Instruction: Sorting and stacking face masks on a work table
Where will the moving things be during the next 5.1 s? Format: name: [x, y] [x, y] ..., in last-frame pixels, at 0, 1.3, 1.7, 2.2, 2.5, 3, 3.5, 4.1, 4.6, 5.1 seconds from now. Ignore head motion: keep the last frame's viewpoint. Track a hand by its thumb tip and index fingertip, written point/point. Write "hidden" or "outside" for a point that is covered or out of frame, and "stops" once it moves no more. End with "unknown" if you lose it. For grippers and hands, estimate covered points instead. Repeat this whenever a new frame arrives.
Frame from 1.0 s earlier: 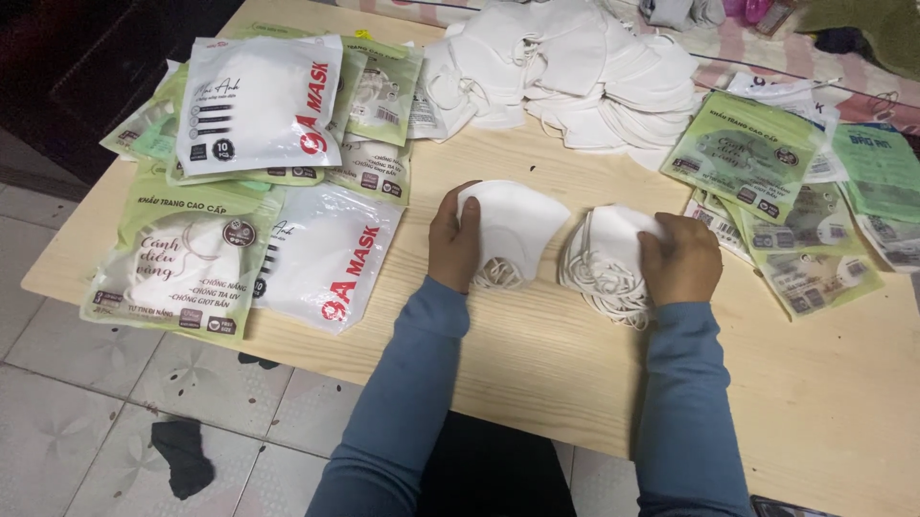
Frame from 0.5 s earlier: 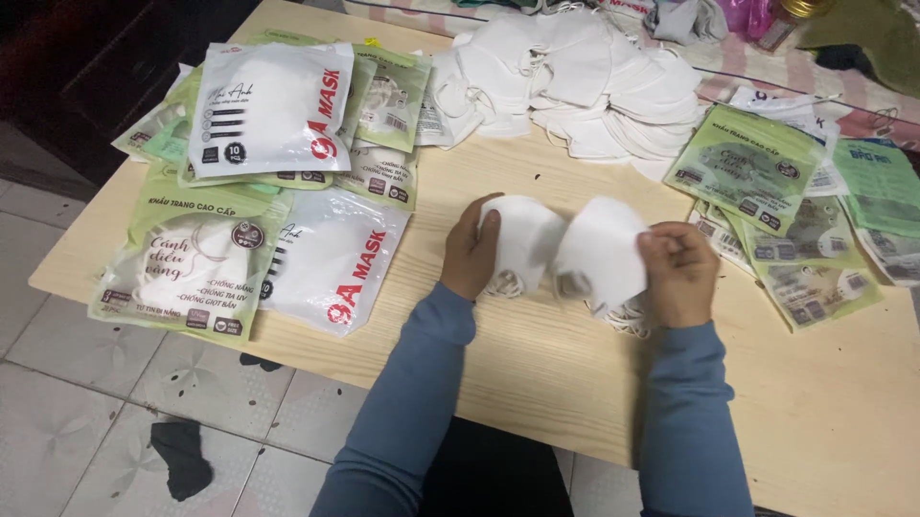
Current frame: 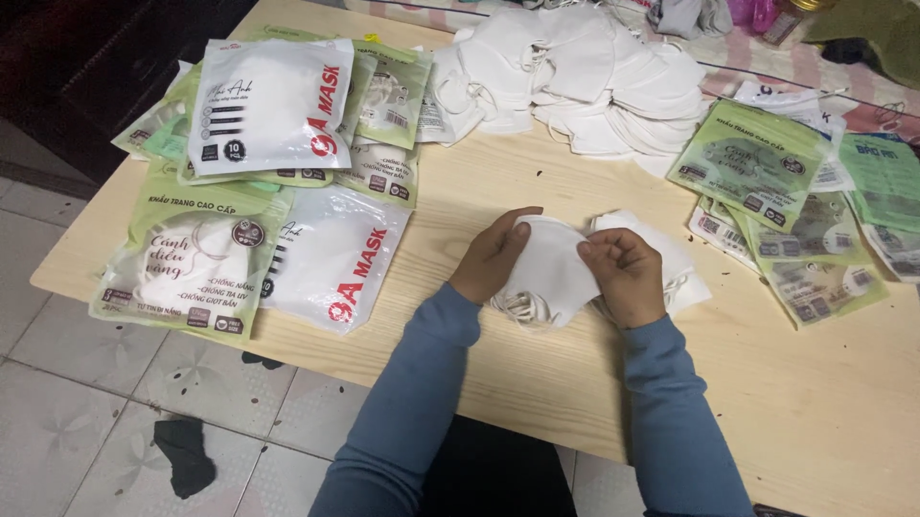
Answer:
stack of white face masks: [535, 269] [524, 248] [526, 250] [538, 266] [539, 266] [527, 244] [520, 251] [515, 256] [522, 267] [514, 266]
white folded face mask: [551, 267] [527, 242] [529, 244] hidden hidden hidden hidden hidden hidden hidden
white folded face mask: [654, 256] [654, 256] [626, 243] [550, 263] [546, 263] [533, 236] [532, 243] [527, 246] hidden hidden
white folded face mask: hidden hidden hidden [649, 256] [649, 256] [649, 256] [643, 247] [642, 234] [545, 257] [529, 258]
left hand: [525, 223]/[541, 209] [489, 206]/[498, 194] [498, 210]/[506, 194] [517, 218]/[532, 204] [524, 227]/[531, 204] [488, 210]/[500, 190] [503, 231]/[509, 212] [504, 216]/[509, 215] [515, 232]/[515, 230] [499, 228]/[499, 227]
right hand: [581, 245]/[588, 243] [633, 247]/[671, 215] [658, 225]/[677, 224] [575, 242]/[585, 238] [575, 241]/[584, 236] [627, 245]/[664, 225] [651, 244]/[675, 227] [649, 230]/[665, 225] [619, 235]/[622, 230] [633, 248]/[669, 232]

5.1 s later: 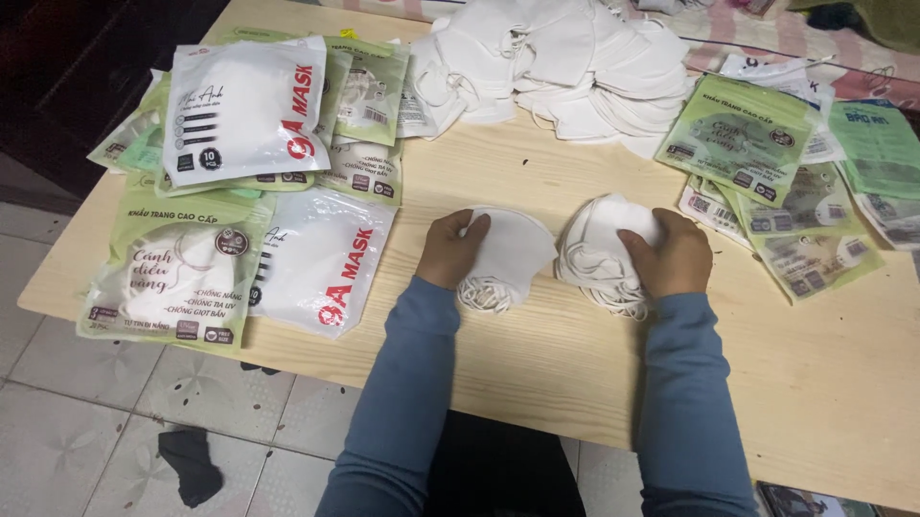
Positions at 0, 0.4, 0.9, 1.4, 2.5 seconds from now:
white folded face mask: [608, 241] [609, 241] [546, 261] [530, 268] [516, 241]
white folded face mask: hidden hidden [647, 242] [647, 242] [619, 233]
left hand: [486, 219]/[486, 219] [484, 219]/[485, 218] [500, 223]/[507, 229] [518, 235]/[523, 233] [479, 206]/[496, 206]
right hand: [621, 232]/[657, 213] [645, 223]/[656, 212] [576, 237]/[587, 229] [555, 241]/[563, 233] [653, 213]/[667, 210]

